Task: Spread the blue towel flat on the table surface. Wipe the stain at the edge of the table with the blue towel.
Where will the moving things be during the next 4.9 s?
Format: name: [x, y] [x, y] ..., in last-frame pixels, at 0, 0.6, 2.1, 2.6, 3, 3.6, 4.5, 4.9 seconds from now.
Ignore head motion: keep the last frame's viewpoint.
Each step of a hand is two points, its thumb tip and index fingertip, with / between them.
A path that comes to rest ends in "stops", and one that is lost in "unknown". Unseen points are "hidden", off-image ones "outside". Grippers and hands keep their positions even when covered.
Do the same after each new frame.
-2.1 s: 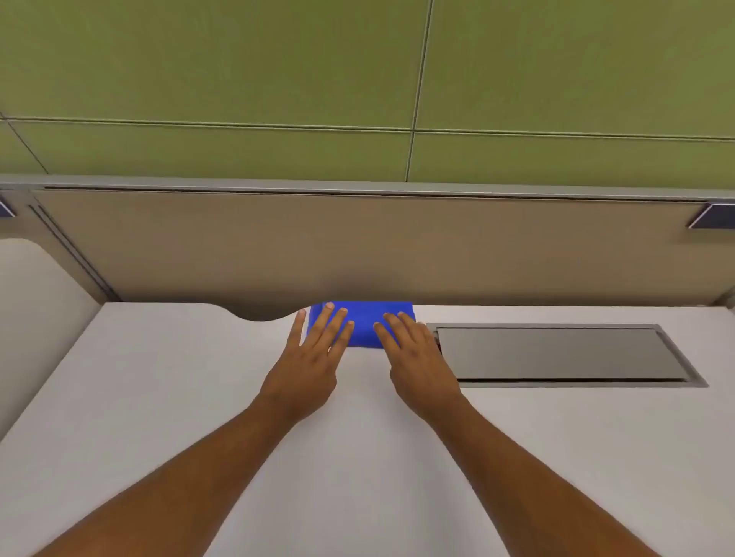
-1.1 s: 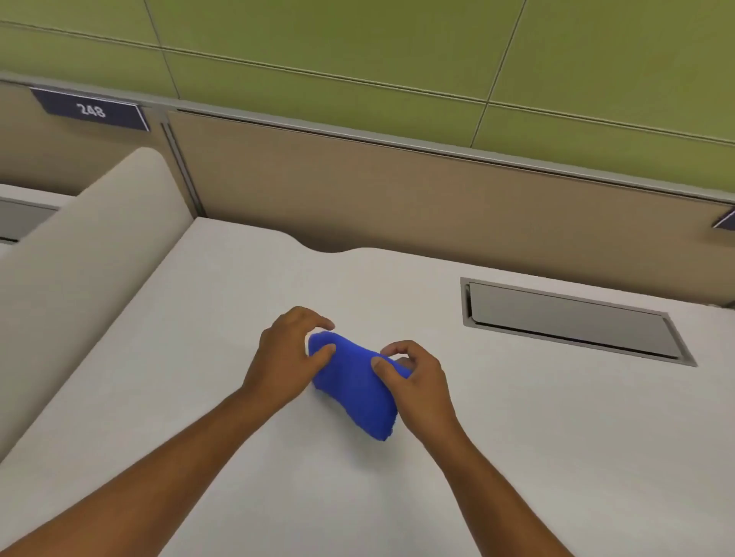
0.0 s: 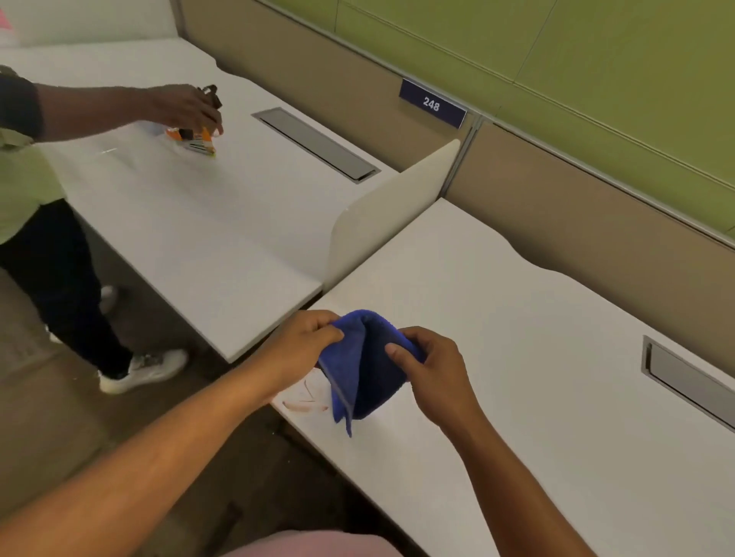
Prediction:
blue towel: [365, 363] [343, 321] [356, 372] [373, 388] [332, 367] [309, 353] [287, 363] [344, 387]
left hand: [335, 331]/[351, 341] [303, 340]/[318, 341] [370, 485]/[340, 485] [398, 449]/[323, 460] [405, 448]/[322, 460] [393, 439]/[315, 452] [403, 441]/[314, 462] [409, 444]/[316, 456]
right hand: [392, 346]/[385, 344] [388, 354]/[378, 346] [335, 385]/[325, 353] [358, 407]/[340, 372] [309, 381]/[293, 353] [281, 368]/[271, 335] [254, 379]/[238, 352] [333, 409]/[306, 389]

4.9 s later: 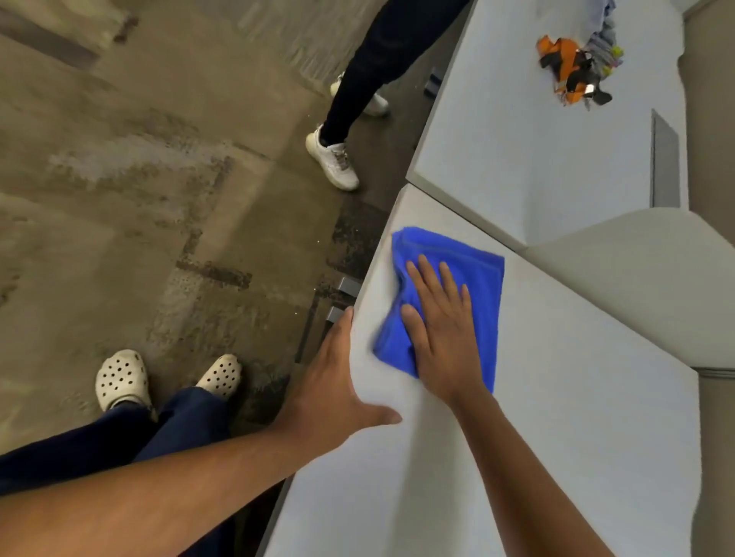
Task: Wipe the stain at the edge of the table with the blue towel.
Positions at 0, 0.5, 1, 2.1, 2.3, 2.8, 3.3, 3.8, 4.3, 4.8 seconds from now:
blue towel: [442, 304] [458, 250] [421, 238] [422, 233] [465, 251] [439, 332] [428, 225] [411, 332] [422, 233] [418, 271]
left hand: [404, 418]/[350, 303] [408, 411]/[353, 298] [410, 414]/[347, 297] [405, 410]/[347, 299] [409, 413]/[348, 299] [402, 422]/[348, 308] [396, 421]/[335, 313] [399, 424]/[341, 320] [395, 424]/[338, 313] [396, 425]/[344, 314]
right hand: [407, 304]/[417, 263] [432, 206]/[442, 201] [388, 211]/[386, 191] [393, 212]/[407, 182] [442, 238]/[452, 212] [407, 326]/[431, 284] [390, 196]/[409, 179] [376, 328]/[400, 285] [393, 211]/[413, 183] [387, 256]/[413, 224]

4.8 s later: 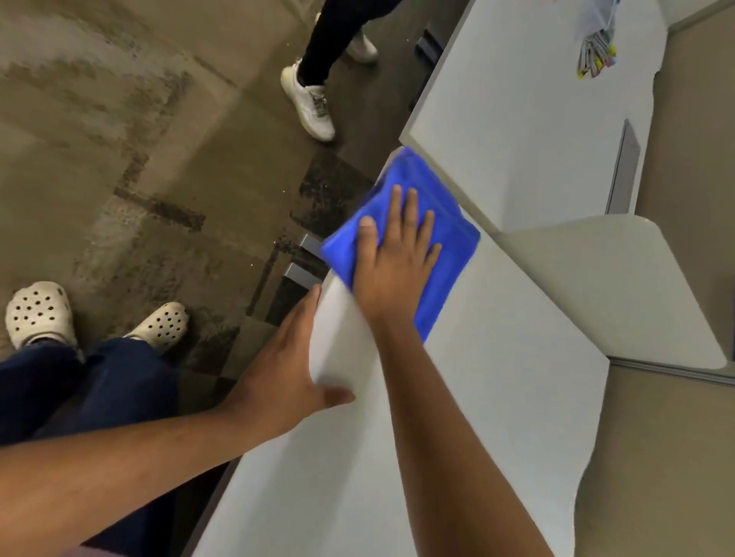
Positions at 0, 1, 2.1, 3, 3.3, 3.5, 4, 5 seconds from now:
blue towel: [401, 241] [423, 262] [395, 186] [396, 165] [452, 217] [440, 205] [355, 216] [379, 195]
left hand: [362, 392]/[321, 277] [363, 385]/[310, 278] [356, 384]/[304, 281] [358, 388]/[304, 283] [360, 379]/[299, 279] [362, 382]/[303, 278] [362, 370]/[306, 262] [359, 379]/[299, 277]
right hand: [372, 221]/[403, 191] [392, 251]/[428, 221] [345, 202]/[369, 195] [377, 138]/[377, 163] [449, 178]/[431, 199] [428, 160]/[426, 168] [317, 223]/[326, 197] [372, 214]/[414, 203]

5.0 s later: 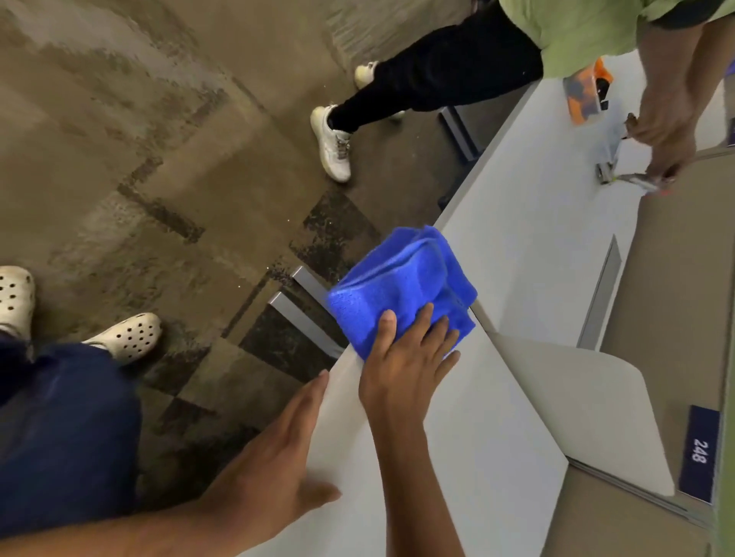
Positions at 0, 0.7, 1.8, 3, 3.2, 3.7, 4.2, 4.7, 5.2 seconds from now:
blue towel: [402, 293] [415, 271] [416, 274] [415, 291] [419, 285] [415, 285] [376, 343] [427, 295] [400, 370]
left hand: [350, 484]/[316, 372] [348, 486]/[322, 371] [353, 492]/[324, 371] [350, 485]/[322, 373] [348, 489]/[324, 374] [352, 484]/[320, 366] [344, 494]/[334, 368] [355, 493]/[321, 372] [311, 512]/[334, 382]
right hand: [393, 314]/[431, 305] [404, 275]/[434, 258] [408, 264]/[429, 243] [380, 286]/[412, 259] [396, 259]/[423, 244] [394, 283]/[409, 257] [353, 347]/[372, 307] [416, 300]/[441, 272] [365, 383]/[395, 343]

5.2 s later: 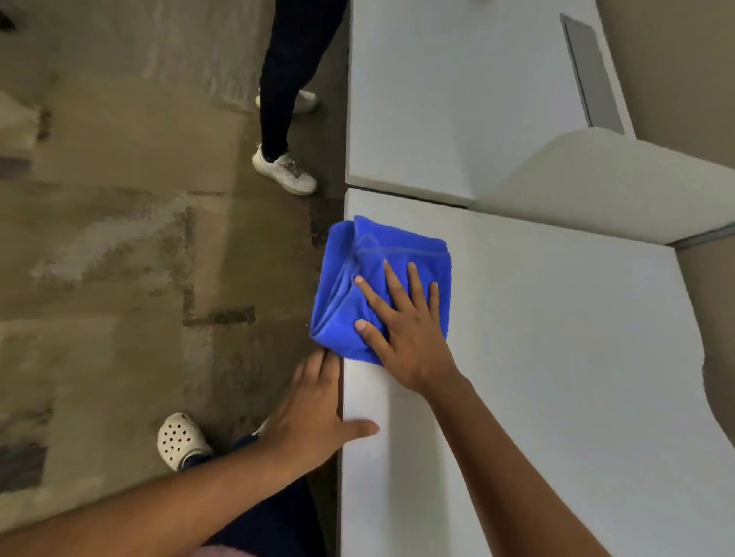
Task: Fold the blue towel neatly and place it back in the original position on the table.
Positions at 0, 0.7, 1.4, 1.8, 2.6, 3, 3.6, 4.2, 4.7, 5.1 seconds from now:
blue towel: [382, 291] [396, 302] [382, 291] [398, 283] [710, 253] [477, 325] [478, 332] [466, 343] [471, 340] [477, 341]
left hand: [383, 423]/[343, 333] [441, 287]/[473, 286] [436, 267]/[453, 271] [447, 255]/[456, 249] [699, 159]/outside [402, 284]/[424, 296] [453, 277]/[473, 288] [466, 301]/[485, 295] [460, 286]/[475, 288] [492, 290]/[506, 291]
right hand: [361, 318]/[365, 275] [432, 353]/[440, 348] [436, 348]/[442, 345] [465, 341]/[464, 335] outside [435, 398]/[445, 386] [477, 410]/[492, 399] [503, 412]/[510, 400] [509, 411]/[526, 394] [517, 409]/[531, 397]

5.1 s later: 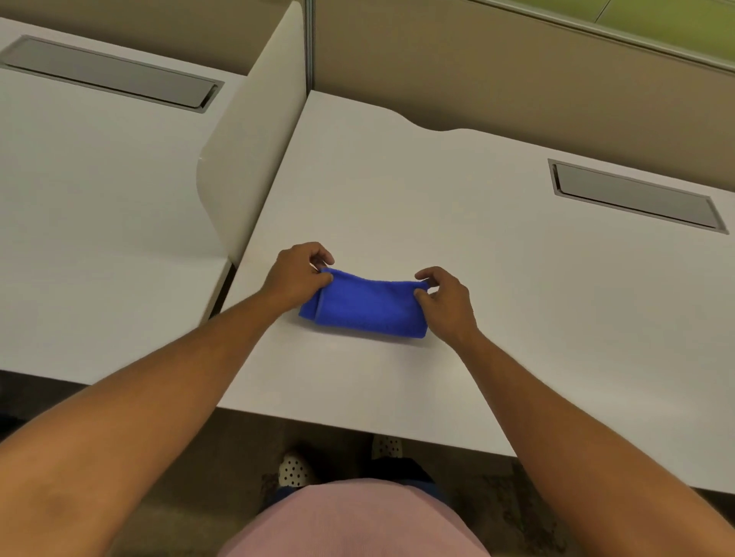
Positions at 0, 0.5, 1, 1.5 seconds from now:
blue towel: [366, 306] [372, 301] [473, 222] [533, 134]
left hand: [326, 279]/[330, 268] [336, 319]/[357, 292] [434, 219]/[451, 214] [493, 129]/[507, 128]
right hand: [423, 293]/[416, 278] [406, 333]/[392, 300] [515, 236]/[495, 219] [570, 142]/[552, 131]

